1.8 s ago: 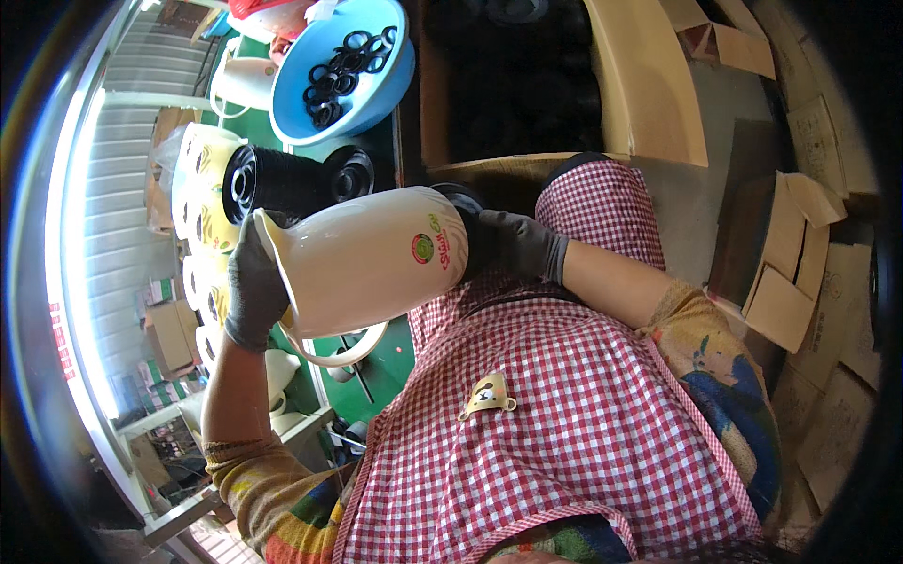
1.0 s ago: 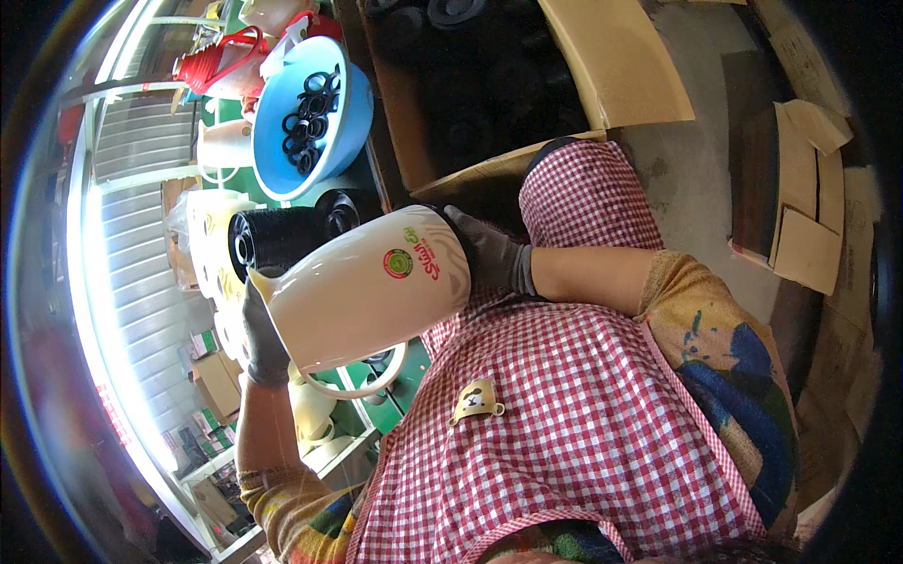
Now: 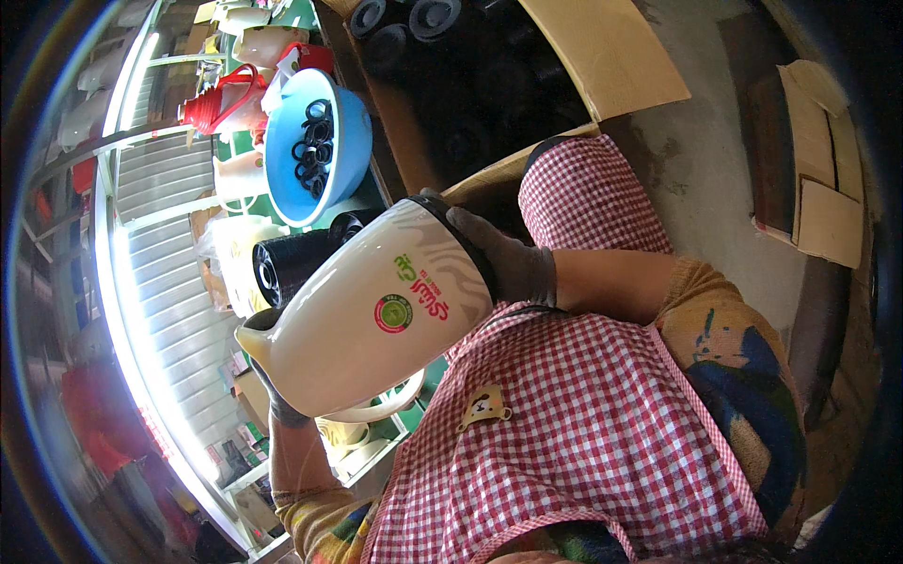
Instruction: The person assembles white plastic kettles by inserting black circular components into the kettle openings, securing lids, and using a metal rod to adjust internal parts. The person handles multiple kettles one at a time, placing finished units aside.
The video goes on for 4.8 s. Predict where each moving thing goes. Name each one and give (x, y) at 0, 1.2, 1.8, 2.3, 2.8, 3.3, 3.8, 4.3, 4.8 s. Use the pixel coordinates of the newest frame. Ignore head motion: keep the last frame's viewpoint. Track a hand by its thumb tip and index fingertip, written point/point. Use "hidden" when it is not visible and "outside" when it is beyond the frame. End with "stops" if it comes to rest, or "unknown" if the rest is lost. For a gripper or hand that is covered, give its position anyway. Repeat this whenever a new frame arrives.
white plastic kettle with logo: (372, 313) (380, 302) (414, 285) (411, 287) (412, 298) (413, 248) (449, 236) (436, 266) (467, 324)
black round kettle base: (466, 243) (457, 226) (476, 218) (469, 220) (480, 229) (523, 190) (487, 182) (433, 173) (440, 273)
left hand: (292, 342)/(275, 314) (280, 330)/(299, 297) (328, 309)/(361, 282) (332, 305)/(369, 280) (333, 302)/(374, 279) (343, 270)/(344, 255) (371, 343)/(348, 269) (399, 303)/(422, 269) (412, 236)/(409, 188)
right hand: (450, 207)/(404, 229) (434, 176)/(379, 197) (456, 174)/(425, 167) (429, 154)/(406, 156) (510, 338)/(449, 208) (513, 184)/(490, 146) (553, 120)/(498, 136) (473, 262)/(447, 145) (479, 347)/(429, 303)

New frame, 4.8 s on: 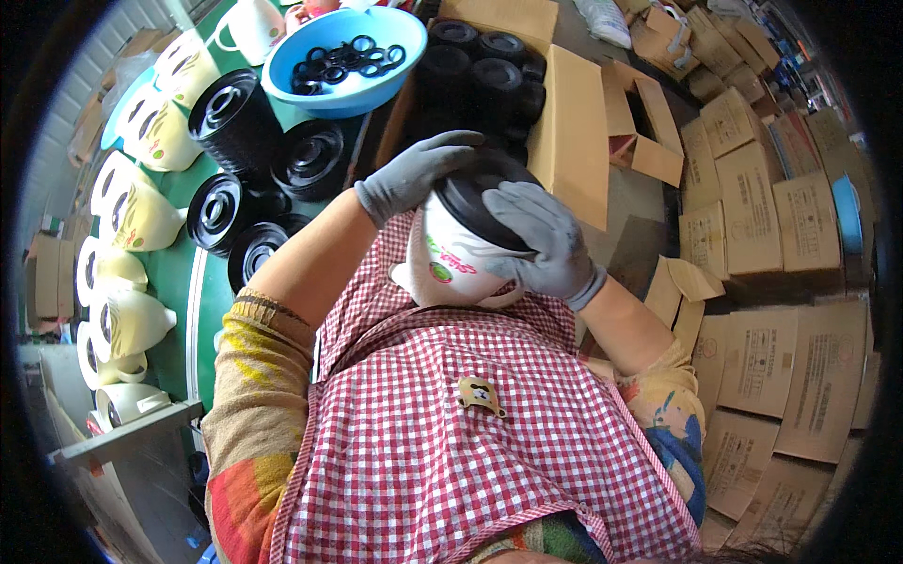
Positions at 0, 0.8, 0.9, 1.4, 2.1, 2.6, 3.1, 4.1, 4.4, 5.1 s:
white plastic kettle with logo: (463, 257) (460, 275) (454, 266) (439, 259) (459, 268) (466, 244) (464, 256) (464, 231) (470, 222) (473, 234)
black round kettle base: (483, 200) (466, 234) (461, 229) (443, 238) (465, 235) (468, 224) (468, 217) (471, 180) (477, 170) (483, 175)
left hand: (464, 165)/(482, 140) (483, 184)/(497, 187) (483, 190)/(496, 191) (489, 193)/(484, 192) (452, 182)/(454, 186) (463, 184)/(473, 179) (450, 157)/(457, 151) (433, 164)/(439, 139) (465, 176)/(472, 160) (461, 158)/(476, 155)
right hand: (489, 271)/(488, 207) (498, 274)/(458, 218) (487, 276)/(438, 231) (446, 281)/(414, 232) (468, 94)/(470, 84) (497, 245)/(454, 181) (521, 185)/(499, 141) (536, 138)/(489, 135) (533, 134)/(474, 135) (528, 180)/(519, 175)

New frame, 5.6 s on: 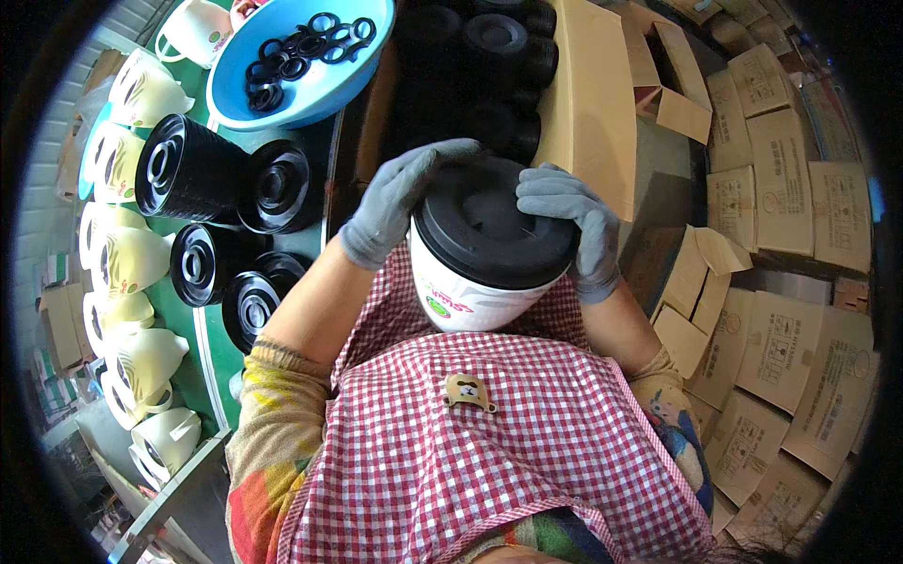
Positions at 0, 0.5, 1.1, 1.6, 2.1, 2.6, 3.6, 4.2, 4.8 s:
white plastic kettle with logo: (480, 289) (458, 294) (428, 283) (438, 285) (449, 287) (459, 289) (437, 296) (462, 275) (533, 213)
black round kettle base: (494, 223) (454, 240) (426, 241) (428, 247) (438, 241) (450, 233) (439, 244) (467, 216) (428, 172)
left hand: (435, 160)/(470, 151) (446, 210)/(465, 182) (480, 190)/(483, 182) (501, 177)/(488, 170) (509, 173)/(501, 159) (476, 167)/(490, 156) (468, 168)/(469, 158) (387, 128)/(393, 130) (451, 314)/(445, 215)
right hand: (592, 217)/(524, 201) (478, 280)/(439, 230) (449, 291)/(389, 248) (397, 301)/(358, 266) (425, 308)/(379, 261) (482, 246)/(435, 202) (483, 290)/(406, 242) (496, 310)/(473, 222) (618, 224)/(585, 196)

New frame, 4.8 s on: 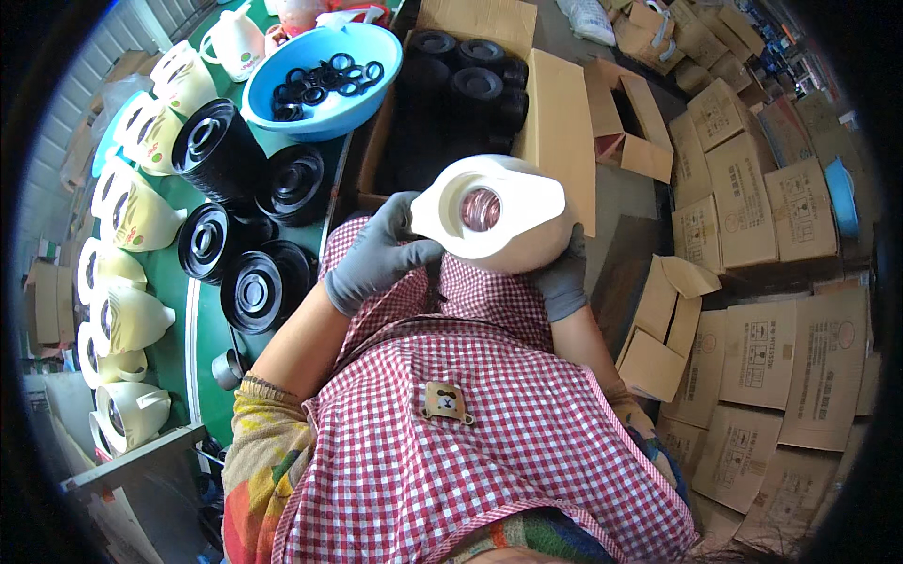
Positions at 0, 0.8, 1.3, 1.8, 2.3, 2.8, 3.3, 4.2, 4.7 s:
white plastic kettle with logo: (501, 214) (233, 153) (172, 70) (187, 97) (224, 70) stops
black round kettle base: (423, 154) (379, 81) hidden hidden hidden hidden hidden hidden hidden
white plastic kettle with logo: (140, 214) (140, 214) (140, 214) (140, 214) (134, 216) (72, 205) (432, 207) (471, 258) (465, 264)
left hand: (438, 257)/(433, 194) (207, 249)/(201, 216) (181, 94)/(173, 101) (188, 106)/(176, 107) (138, 229)/(123, 214) (92, 226)/(75, 212) (433, 279)/(436, 243) (486, 309)/(490, 268) (405, 238)/(405, 195)
right hand: (574, 223)/(544, 205) (509, 198)/(490, 193) (472, 220)/(470, 205) (469, 219)/(468, 205) (467, 222)/(467, 207) (467, 216)/(464, 201) (513, 173)/(492, 155) (474, 208)/(462, 194) (469, 204)/(459, 197)

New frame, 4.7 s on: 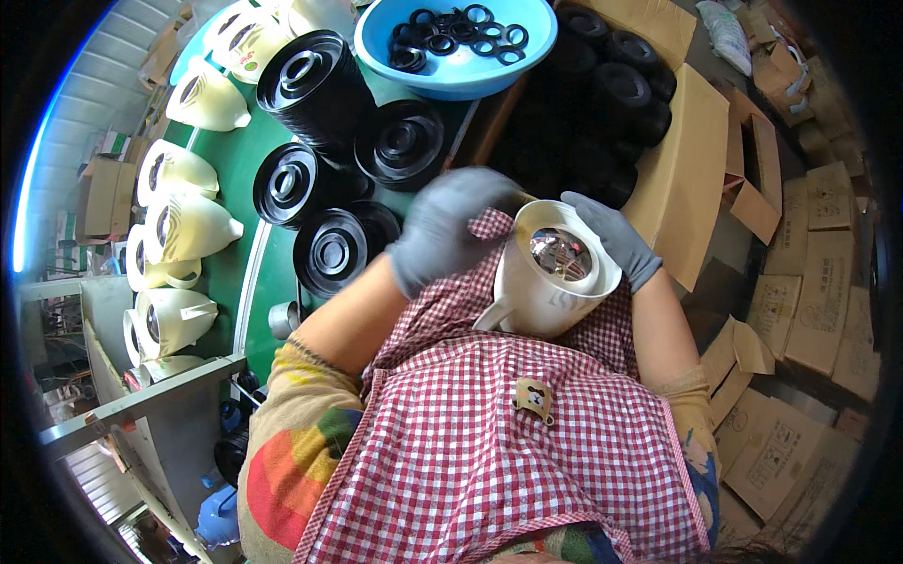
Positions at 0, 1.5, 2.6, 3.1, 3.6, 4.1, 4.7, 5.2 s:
black round kettle base: hidden (597, 194) (569, 163) (568, 162) (565, 152) (566, 155) (394, 145) (394, 145)
left hand: (505, 236)/(517, 193) (547, 136)/(575, 157) (540, 142)/(559, 156) (540, 151)/(559, 163) (531, 136)/(561, 146) (526, 136)/(554, 146) (350, 150)/(333, 140) (500, 319)/(494, 298)
right hand: (575, 213)/(565, 198) (630, 228)/(624, 188) (579, 223)/(584, 171) (588, 205)/(586, 157) (588, 169)/(580, 139) (574, 185)/(567, 158) (613, 211)/(603, 195) (601, 222)/(596, 194)

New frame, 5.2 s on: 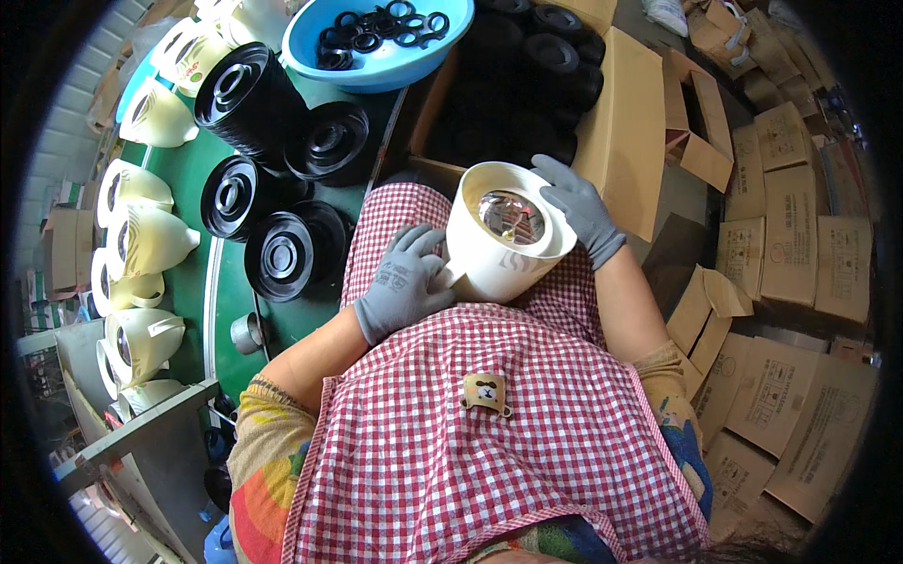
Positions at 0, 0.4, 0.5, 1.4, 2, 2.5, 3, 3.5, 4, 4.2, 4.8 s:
white plastic kettle with logo: (508, 233) (570, 216) (575, 208) (677, 210) (428, 211) (285, 302) (286, 287) (292, 273) (260, 218) (282, 194) (330, 174)
black round kettle base: (330, 141) (330, 141) (330, 141) (330, 141) (330, 141) (344, 132) (370, 127) (453, 182) (422, 192) (413, 195) (420, 206)
left hand: (450, 295)/(442, 275) (472, 232)/(491, 177) (449, 189)/(465, 149) (566, 244)/(565, 175) (389, 203)/(406, 185) (266, 324)/(271, 308) (265, 309)/(270, 293) (245, 287)/(252, 271) (197, 206)/(205, 188) (212, 158)/(220, 138) (267, 124)/(274, 106)
right hand: (542, 187)/(536, 161) (647, 173)/(630, 146) (676, 169)/(662, 141) (717, 207)/(711, 184) (546, 167)/(535, 129) (376, 114)/(394, 107) (405, 102)/(406, 110) (488, 163)/(464, 159) (467, 169)/(439, 171) (456, 173)/(427, 175) (434, 172)/(402, 173)

